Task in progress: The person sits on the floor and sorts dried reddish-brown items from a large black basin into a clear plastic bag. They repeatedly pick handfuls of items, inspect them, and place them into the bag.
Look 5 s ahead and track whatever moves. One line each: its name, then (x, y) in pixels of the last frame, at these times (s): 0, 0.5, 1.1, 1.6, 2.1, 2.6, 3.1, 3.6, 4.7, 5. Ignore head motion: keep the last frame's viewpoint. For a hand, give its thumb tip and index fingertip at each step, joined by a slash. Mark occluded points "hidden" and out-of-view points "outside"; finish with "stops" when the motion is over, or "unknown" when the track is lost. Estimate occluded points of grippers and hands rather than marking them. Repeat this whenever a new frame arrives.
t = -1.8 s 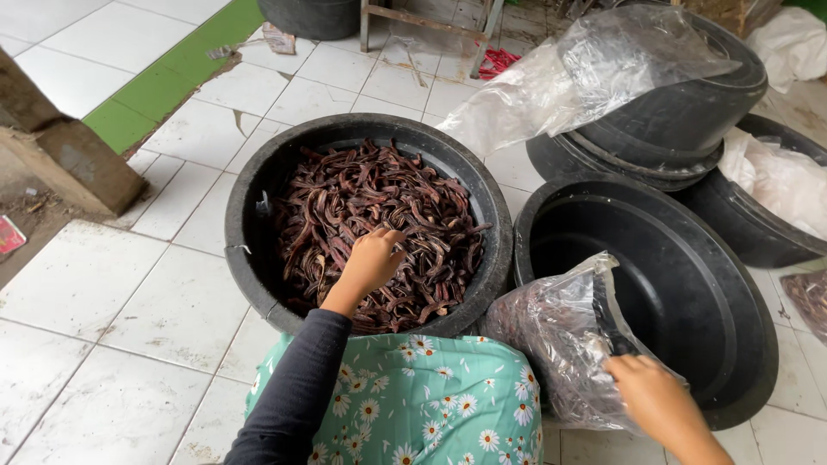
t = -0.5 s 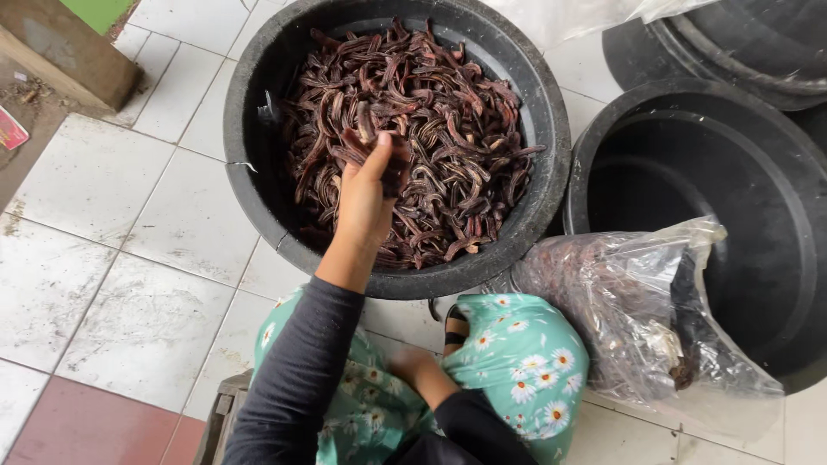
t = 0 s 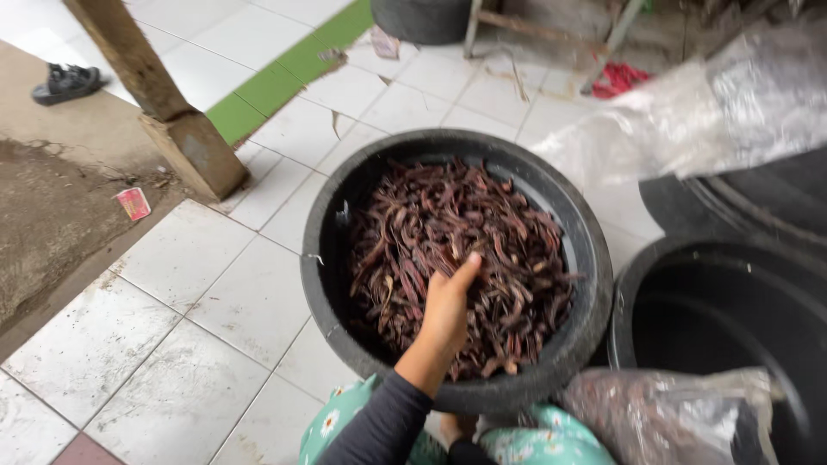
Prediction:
handful of dried reddish-brown strips: (446, 265) (450, 250) (397, 258) (373, 243) (329, 246) (448, 282) (460, 275) (487, 288) (477, 261) (485, 273)
left hand: (473, 258)/(477, 268) (469, 246)/(476, 264) (402, 242)/(412, 247) (383, 231)/(393, 237) (352, 246)/(351, 239) (464, 295)/(461, 283) (478, 265)/(476, 258) (493, 265)/(506, 284) (481, 254)/(481, 247) (500, 283)/(500, 283)
right hand: (437, 371)/(431, 358) (446, 382)/(439, 369) (417, 437)/(412, 432) (416, 427)/(413, 424) (423, 378)/(413, 371) (472, 304)/(473, 286) (516, 278)/(514, 275) (520, 275)/(520, 271) (504, 285)/(511, 268) (511, 280)/(506, 268)

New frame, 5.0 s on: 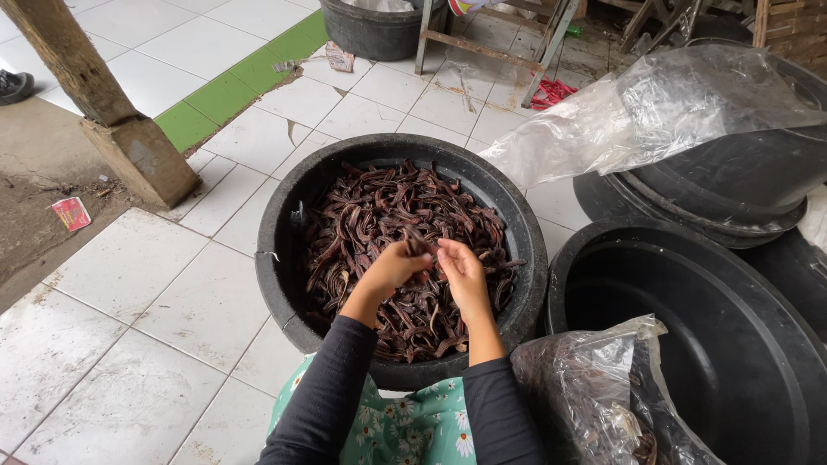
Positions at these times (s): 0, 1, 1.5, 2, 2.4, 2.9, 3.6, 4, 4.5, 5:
open clear plastic bag of dried strips: (601, 395) (601, 395) (601, 395) (601, 395) (601, 395) (601, 395) (601, 395) (601, 395) (591, 425) (606, 422)
handful of dried reddish-brown strips: (419, 249) (420, 256) (386, 242) hidden hidden hidden hidden hidden hidden hidden
left hand: (432, 257)/(432, 258) (422, 244)/(420, 248) (381, 224)/(383, 227) (385, 222)/(377, 220) (377, 228)/(374, 223) (411, 264)/(413, 239) (384, 254)/(358, 221) (393, 309)/(389, 280) (428, 309)/(425, 283) (431, 308)/(431, 280)
right hand: (440, 253)/(437, 244) (455, 255)/(453, 252) (477, 247)/(476, 249) (473, 247)/(476, 242) (427, 338)/(422, 320) (426, 296)/(424, 289) (438, 274)/(452, 250) (706, 379)/(693, 363) (597, 367)/(626, 365) (577, 390)/(602, 354)

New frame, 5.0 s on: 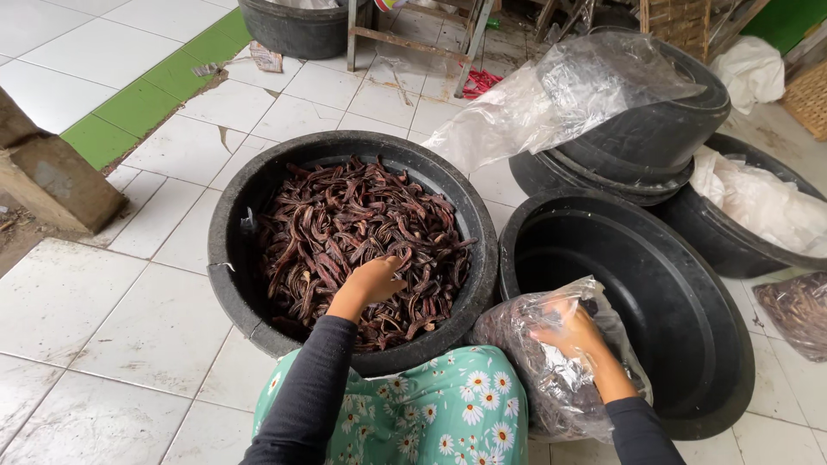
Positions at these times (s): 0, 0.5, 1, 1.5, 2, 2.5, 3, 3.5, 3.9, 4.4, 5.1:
open clear plastic bag of dried strips: (562, 359) (566, 356) (574, 360) (561, 377) (561, 370) (566, 372) (567, 341) stops
handful of dried reddish-brown strips: hidden hidden hidden (529, 330) (541, 323) (641, 332) (466, 225) (376, 211) (371, 224) (364, 228) (364, 232)
left hand: (403, 283)/(399, 258) (401, 282)/(394, 266) (588, 339)/(619, 324) (501, 339)/(498, 339) (508, 336)/(513, 332) (597, 362)/(593, 282) (469, 240)/(476, 229) (389, 222)/(387, 227) (391, 234)/(389, 242) (378, 224)/(381, 240) (375, 239)/(378, 239)
right hand: (536, 335)/(553, 302) (526, 337)/(546, 304) (532, 325)/(536, 298) (522, 341)/(535, 314) (536, 336)/(539, 322) (659, 321)/(655, 304) (488, 229)/(479, 208) (421, 217)/(419, 215) (419, 228)/(427, 218) (420, 238)/(418, 239) (445, 216)/(443, 211)

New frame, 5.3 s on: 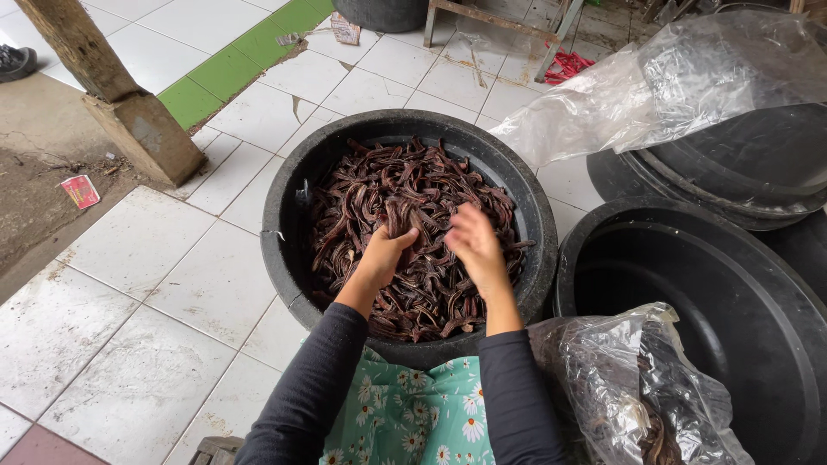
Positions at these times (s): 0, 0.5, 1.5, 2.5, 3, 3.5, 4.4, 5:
open clear plastic bag of dried strips: (631, 390) (631, 390) (631, 390) (631, 390) (597, 404) (612, 409) (619, 413) (621, 428)
left hand: (415, 228)/(417, 230) (400, 222)/(403, 229) (401, 228)/(403, 219) (412, 226)/(400, 196) (581, 424)/(593, 423) (548, 423)/(555, 422) (554, 424)/(565, 425) (557, 443)/(561, 442)
right hand: (448, 235)/(463, 207) (462, 220)/(487, 202) (472, 226)/(475, 218) (591, 326)/(618, 303) (628, 378)/(626, 350) (593, 370)/(616, 339) (589, 385)/(597, 360) (584, 401)/(580, 372)

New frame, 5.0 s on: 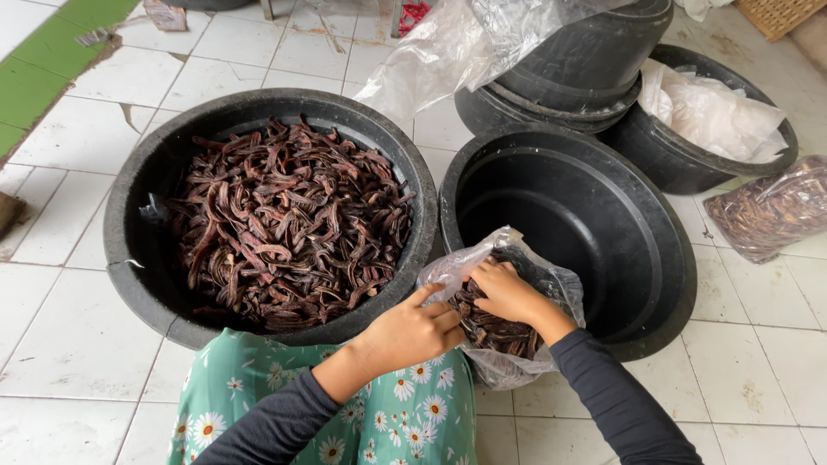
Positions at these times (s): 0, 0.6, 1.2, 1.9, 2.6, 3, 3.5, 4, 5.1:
open clear plastic bag of dried strips: (501, 310) (495, 301) (489, 295) (491, 280) stops
handful of dried reddish-brown strips: (478, 284) (479, 283) (553, 253) (322, 203) (233, 207) (294, 207) (278, 203) (281, 205) (293, 208)
left hand: (443, 336)/(448, 334) (441, 331)/(448, 328) (441, 333)/(456, 321) (344, 229)/(311, 186) (239, 184)/(239, 182) (298, 207)/(300, 206) (292, 202)/(292, 198) (297, 209)/(300, 204) (305, 218)/(301, 206)
right hand: (477, 303)/(468, 281) (475, 297)/(466, 290) (574, 260)/(581, 256) (330, 186)/(324, 170) (349, 179)/(349, 175) (323, 219)/(320, 210) (327, 205)/(326, 187) (346, 197)/(345, 185) (311, 228)/(321, 208)

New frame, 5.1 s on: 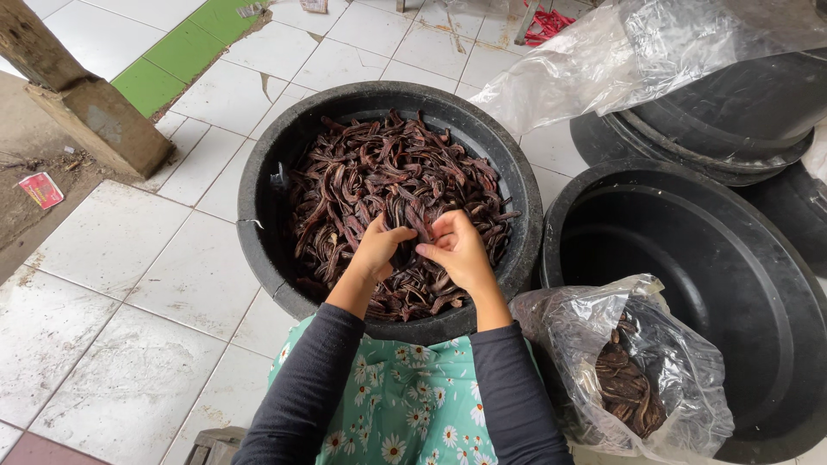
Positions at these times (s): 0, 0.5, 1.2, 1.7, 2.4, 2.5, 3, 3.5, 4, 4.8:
handful of dried reddish-brown strips: (406, 220) (407, 215) (409, 215) (417, 219) (395, 217) (375, 215) (403, 215) (411, 218) (420, 224) (425, 221)
left hand: (414, 231)/(412, 218) (424, 233)/(416, 216) (418, 231)/(411, 216) (426, 235)/(422, 222) (397, 208)/(400, 203) (371, 203)/(369, 197) (416, 223)/(411, 213) (410, 219)/(414, 216) (432, 238)/(425, 230) (422, 228)/(427, 225)
right hand: (420, 246)/(433, 227) (436, 238)/(431, 229) (444, 234)/(444, 222) (442, 226)/(445, 221) (447, 217)/(445, 212) (466, 207)/(465, 202) (437, 226)/(433, 219) (449, 214)/(442, 217) (433, 226)/(433, 215) (431, 228)/(433, 220)

